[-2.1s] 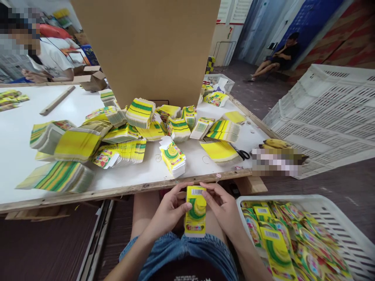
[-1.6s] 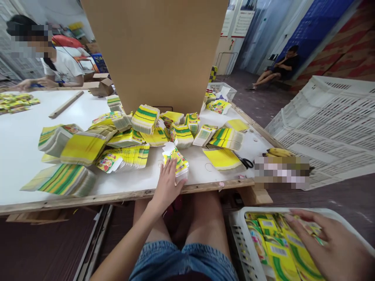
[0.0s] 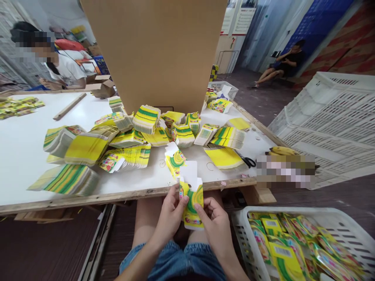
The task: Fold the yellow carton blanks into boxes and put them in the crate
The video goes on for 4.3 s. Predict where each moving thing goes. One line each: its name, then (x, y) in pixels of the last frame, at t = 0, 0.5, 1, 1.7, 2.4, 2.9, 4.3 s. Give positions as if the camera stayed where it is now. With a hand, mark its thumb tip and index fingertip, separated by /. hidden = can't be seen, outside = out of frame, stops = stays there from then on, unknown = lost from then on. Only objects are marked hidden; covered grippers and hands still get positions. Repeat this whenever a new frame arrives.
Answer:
yellow carton: (192, 201) (195, 220) (193, 211) (206, 216) hidden hidden hidden
yellow carton: (175, 160) (175, 160) (175, 160) (175, 160) (185, 169) (197, 211) (210, 219)
left hand: (190, 196)/(186, 184) (192, 217)/(189, 199) (191, 208)/(190, 190) (205, 214)/(203, 195) (181, 191)/(189, 182) (189, 203)/(198, 192) (197, 217)/(198, 199)
right hand: (195, 204)/(196, 206) (202, 202)/(198, 203) (202, 203)/(196, 193) (209, 200)/(206, 196) (211, 190)/(204, 191) (203, 205)/(202, 202) (216, 203)/(206, 197)

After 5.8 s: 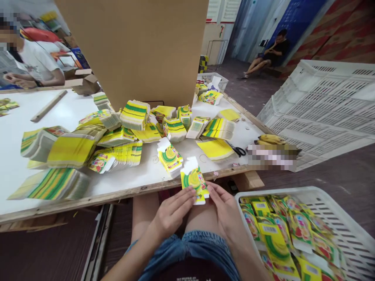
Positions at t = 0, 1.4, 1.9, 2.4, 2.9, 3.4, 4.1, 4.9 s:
yellow carton: (194, 183) (189, 195) (194, 213) (193, 208) (200, 210) (216, 210) hidden hidden
yellow carton: (170, 157) (170, 157) (170, 157) (170, 157) (170, 157) (170, 157) (170, 155) (191, 202)
left hand: (184, 205)/(196, 196) (187, 195)/(177, 175) (191, 209)/(186, 187) (191, 203)/(191, 185) (200, 205)/(198, 188) (216, 205)/(214, 188) (171, 176)/(176, 169) (185, 196)/(196, 192)
right hand: (208, 186)/(203, 184) (196, 198)/(198, 185) (200, 192)/(197, 190) (195, 200)/(194, 187) (201, 195)/(198, 184) (222, 196)/(217, 187) (209, 190)/(203, 190) (199, 200)/(198, 196)

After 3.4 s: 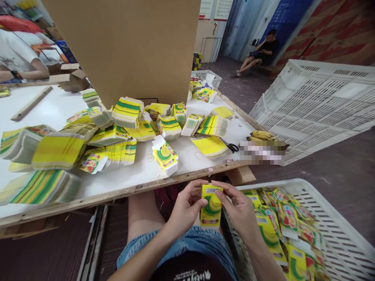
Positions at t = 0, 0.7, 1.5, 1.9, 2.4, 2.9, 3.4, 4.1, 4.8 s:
yellow carton: (165, 155) (165, 153) (186, 198) (186, 193) (189, 210) (189, 205) (191, 208) hidden hidden
yellow carton: hidden hidden (165, 155) (165, 155) (165, 155) (165, 155) (165, 155) (164, 154) (191, 199)
left hand: (211, 200)/(209, 184) (166, 173)/(172, 167) (180, 192)/(192, 189) (186, 190)/(184, 183) (189, 205)/(186, 190) (189, 201)/(187, 186) (190, 200)/(188, 183) (170, 168)/(172, 162) (182, 194)/(187, 178)
right hand: (217, 191)/(212, 183) (204, 185)/(198, 186) (194, 196)/(193, 192) (192, 196)/(192, 199) (197, 194)/(194, 190) (201, 191)/(194, 188) (194, 193)/(192, 185) (231, 191)/(230, 188) (200, 194)/(200, 189)

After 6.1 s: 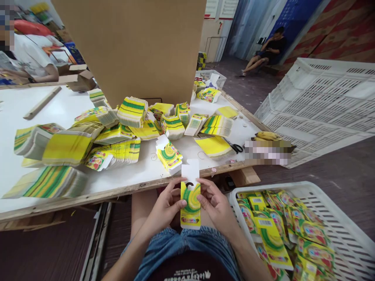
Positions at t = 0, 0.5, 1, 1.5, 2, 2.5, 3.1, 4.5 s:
yellow carton: (169, 154) (169, 154) (169, 154) (169, 154) (169, 154) (168, 154) (195, 180) (192, 210)
left hand: (190, 202)/(187, 181) (192, 207)/(188, 181) (193, 203)/(192, 183) (194, 202)/(192, 183) (198, 201)/(194, 183) (175, 168)/(176, 159) (186, 207)/(196, 200) (191, 205)/(188, 187)
right hand: (199, 195)/(197, 181) (202, 190)/(197, 181) (196, 195)/(196, 186) (195, 196)/(196, 185) (202, 191)/(199, 182) (240, 192)/(241, 188) (204, 184)/(199, 182) (200, 194)/(196, 190)

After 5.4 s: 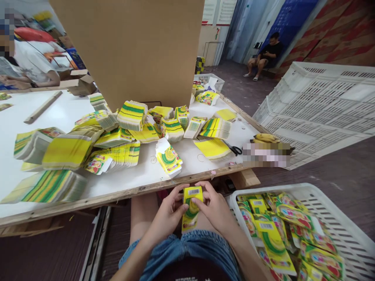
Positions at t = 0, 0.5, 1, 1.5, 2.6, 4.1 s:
yellow carton: (192, 207) (200, 213) (280, 215) stops
yellow carton: (168, 158) (168, 158) (167, 157) (196, 190) (191, 206) (191, 210)
left hand: (193, 206)/(192, 185) (201, 209)/(200, 189) (171, 172)/(174, 166) (187, 209)/(185, 187) (189, 203)/(181, 182) (192, 207)/(191, 188)
right hand: (194, 199)/(194, 187) (205, 195)/(199, 188) (228, 195)/(224, 191) (203, 194)/(203, 188) (196, 201)/(198, 183) (194, 203)/(194, 191)

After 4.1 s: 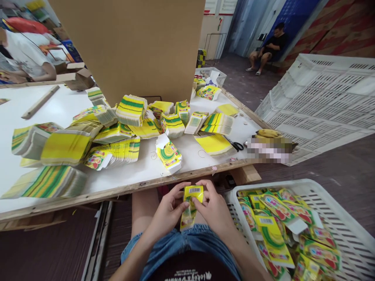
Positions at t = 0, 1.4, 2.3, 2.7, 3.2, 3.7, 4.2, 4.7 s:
yellow carton: (169, 153) (197, 178) (189, 196) (191, 214) (190, 211) (192, 213) hidden hidden
left hand: (193, 203)/(192, 183) (184, 208)/(195, 202) (187, 195)/(182, 185) (190, 211)/(187, 192) (190, 209)/(190, 192) (192, 207)/(190, 188) (180, 174)/(177, 157) (171, 174)/(173, 166)
right hand: (194, 198)/(195, 187) (203, 186)/(197, 182) (192, 199)/(194, 202) (198, 199)/(194, 193) (201, 195)/(194, 191) (194, 201)/(193, 189) (262, 194)/(261, 189) (200, 188)/(196, 189)

